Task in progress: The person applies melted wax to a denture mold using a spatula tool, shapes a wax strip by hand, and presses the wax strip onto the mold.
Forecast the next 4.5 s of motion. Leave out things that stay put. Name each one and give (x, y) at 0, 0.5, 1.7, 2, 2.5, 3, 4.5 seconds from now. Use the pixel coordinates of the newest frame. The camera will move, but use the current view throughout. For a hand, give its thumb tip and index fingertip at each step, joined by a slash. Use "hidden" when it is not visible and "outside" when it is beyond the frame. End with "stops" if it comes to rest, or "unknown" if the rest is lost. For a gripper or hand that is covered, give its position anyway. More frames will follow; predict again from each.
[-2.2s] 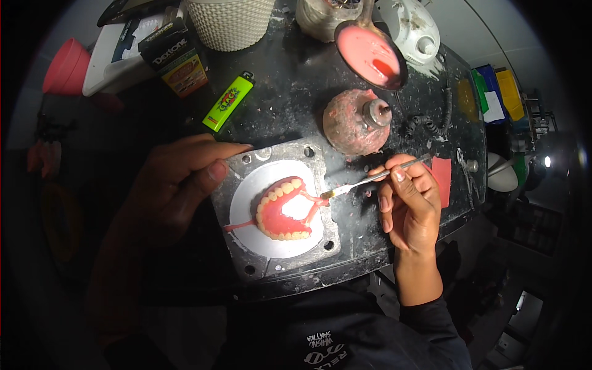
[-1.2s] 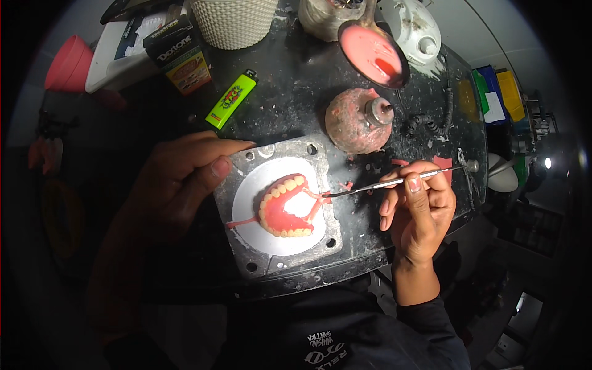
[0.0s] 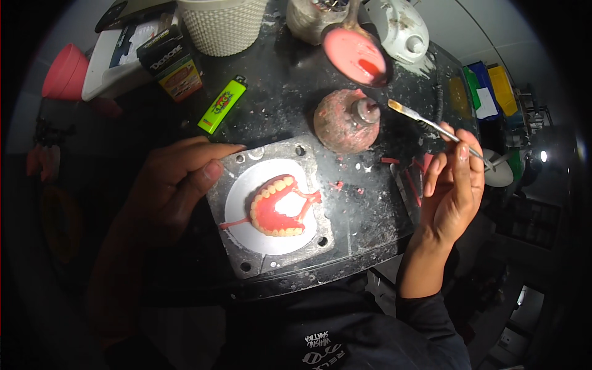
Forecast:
metal wax spatula: (440, 130) (434, 125) (381, 175) (381, 174) (381, 172) (384, 173) (432, 130)
left hand: (220, 161)/(236, 150) (220, 161)/(235, 149) (220, 160)/(238, 150) (219, 160)/(237, 150) (221, 159)/(237, 152) (220, 158)/(236, 151) (214, 156)/(195, 181)
right hand: (466, 148)/(455, 128) (457, 134)/(446, 118) (397, 166)/(388, 158) (397, 165)/(388, 158) (400, 162)/(392, 154) (403, 164)/(398, 155) (455, 139)/(448, 123)

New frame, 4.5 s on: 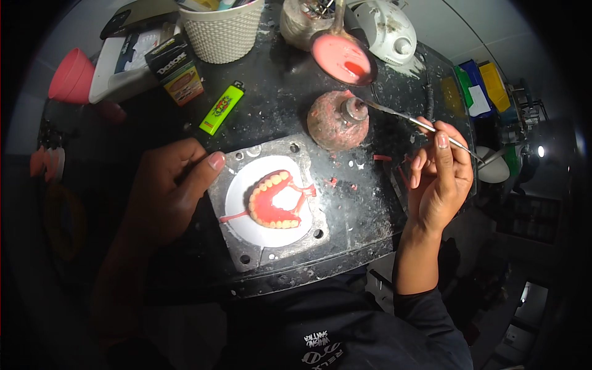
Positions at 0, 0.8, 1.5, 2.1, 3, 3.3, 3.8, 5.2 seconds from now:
metal flask with denture mold: (267, 201) (271, 200) (261, 195) (261, 195) (262, 195) (262, 195) (261, 194) (245, 195)
metal wax spatula: (422, 126) (444, 111) (441, 127) (381, 193) (385, 182) (386, 178) (459, 117) (366, 194)
left hand: (216, 156)/(198, 180) (224, 152)/(219, 171) (212, 141)/(209, 164) (216, 142)/(207, 168) (216, 142)/(209, 168) (216, 142)/(210, 167) (217, 144)/(217, 159) (205, 175)/(211, 152)
right hand: (444, 133)/(437, 118) (453, 111)/(449, 98) (452, 126)/(451, 117) (366, 188)/(375, 183) (363, 176)/(374, 180) (366, 173)/(373, 175) (475, 125)/(468, 107) (348, 186)/(348, 179)

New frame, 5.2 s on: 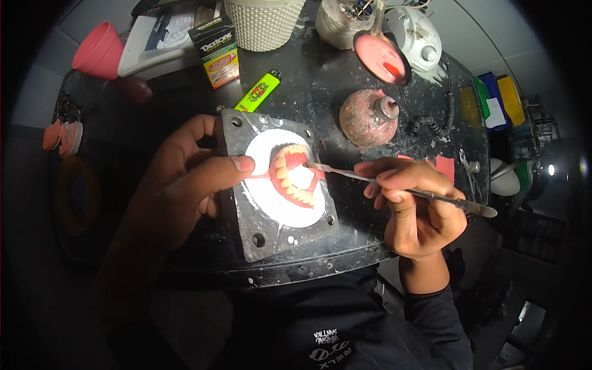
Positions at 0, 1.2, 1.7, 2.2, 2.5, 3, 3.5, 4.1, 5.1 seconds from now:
metal wax spatula: (400, 188) (486, 122) (481, 122) (465, 166) (408, 204) (405, 205) (470, 123) (468, 130) (390, 211)
left hand: (245, 156)/(246, 136) (251, 152)/(250, 138) (251, 151)/(250, 137) (256, 151)/(250, 141) (259, 151)/(252, 143) (260, 150)/(252, 143) (247, 148)/(250, 135) (240, 148)/(243, 131) (253, 146)/(248, 140)
right hand: (383, 180)/(385, 173) (499, 130)/(494, 113) (490, 124)/(487, 111) (470, 166)/(468, 150) (395, 195)/(395, 188) (399, 197)/(395, 191) (478, 124)/(476, 114) (476, 130)/(473, 119) (385, 214)/(374, 201)

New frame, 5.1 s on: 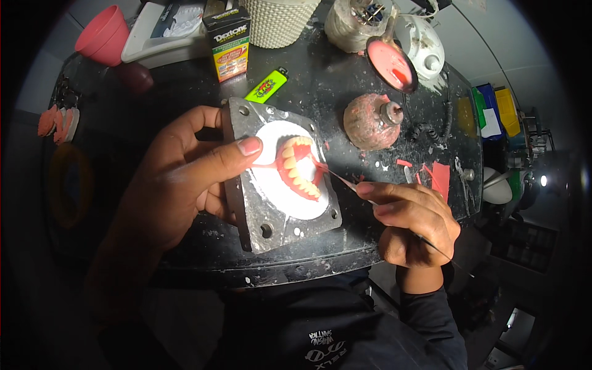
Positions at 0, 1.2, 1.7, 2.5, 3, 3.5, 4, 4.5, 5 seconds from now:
metal flask with denture mold: (281, 172) (273, 172) (271, 171) (271, 170) (271, 170) (269, 173) (267, 166) stops
metal wax spatula: (388, 211) (460, 140) (385, 154) (372, 150) (441, 124) (440, 125) (464, 114) (418, 192) (394, 199)
left hand: (257, 139)/(250, 134) (247, 136)/(244, 124) (244, 131)/(244, 121) (247, 131)/(244, 120) (246, 131)/(244, 125) (239, 126)/(237, 123) (233, 109)/(240, 117) stops
right hand: (383, 214)/(374, 200) (473, 145)/(471, 134) (404, 148)/(395, 137) (388, 139)/(376, 132) (464, 132)/(454, 119) (463, 132)/(454, 120) (474, 119)/(472, 107) (424, 193)/(427, 179) (383, 198)/(389, 189)

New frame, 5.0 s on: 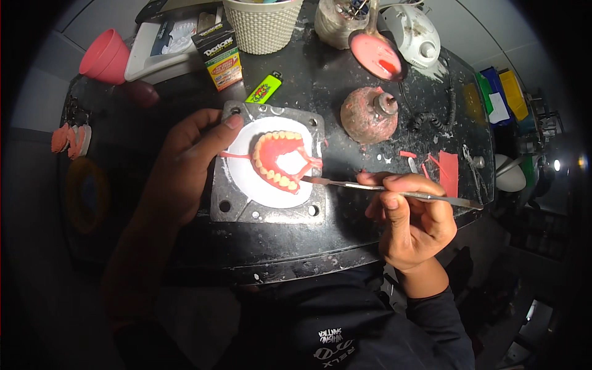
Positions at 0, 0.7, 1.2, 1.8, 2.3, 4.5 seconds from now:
metal flask with denture mold: (269, 164) (270, 164) (274, 164) (267, 165) (267, 166) (220, 193)
metal wax spatula: (393, 191) (472, 168) (463, 105) (408, 201) (400, 193) (415, 128)
long pink wax strip: (437, 162) (437, 162) (437, 162) (437, 162) (437, 162) (421, 155)
left hand: (233, 113)/(243, 123) (232, 114)/(242, 122) (232, 114)/(244, 122) (233, 113)/(243, 122) (235, 112)/(245, 123) (141, 169)/(162, 125)
right hand: (382, 191)/(387, 181) (459, 161)/(457, 143) (467, 105)/(465, 92) (398, 197)/(407, 186) (383, 193)/(396, 180) (451, 165)/(454, 166)

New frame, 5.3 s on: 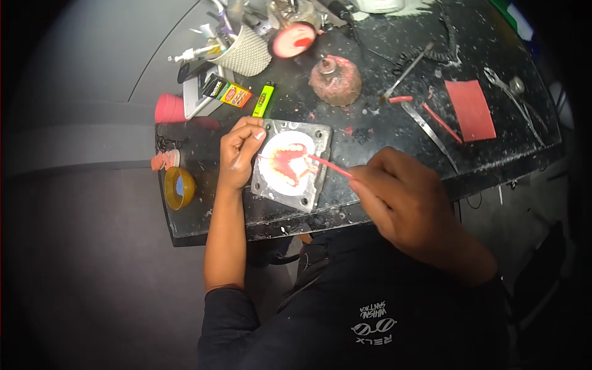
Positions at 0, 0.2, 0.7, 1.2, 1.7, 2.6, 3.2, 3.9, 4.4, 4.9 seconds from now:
metal flask with denture mold: (290, 164) (291, 165) (267, 178) stops
long pink wax strip: (331, 166) (309, 171) (306, 168) (309, 171) (322, 185) (341, 203) (345, 201) (340, 208) (336, 206) (340, 209)
left hand: (261, 130)/(267, 134) (262, 133)/(269, 136) (277, 164)/(277, 153) (296, 170)/(300, 156) (307, 191)/(310, 172) (335, 199)/(329, 197) (331, 195)/(334, 190) (323, 202)/(326, 204) (322, 198)/(324, 199) (337, 197)/(335, 205)
right hand: (361, 187)/(366, 182) (338, 187)/(336, 178) (334, 181)/(335, 176) (331, 176)/(332, 171) (339, 192)/(341, 186) (357, 207)/(357, 198) (361, 198)/(361, 195) (358, 208)/(356, 203) (356, 205)/(358, 199) (357, 209)/(356, 204)

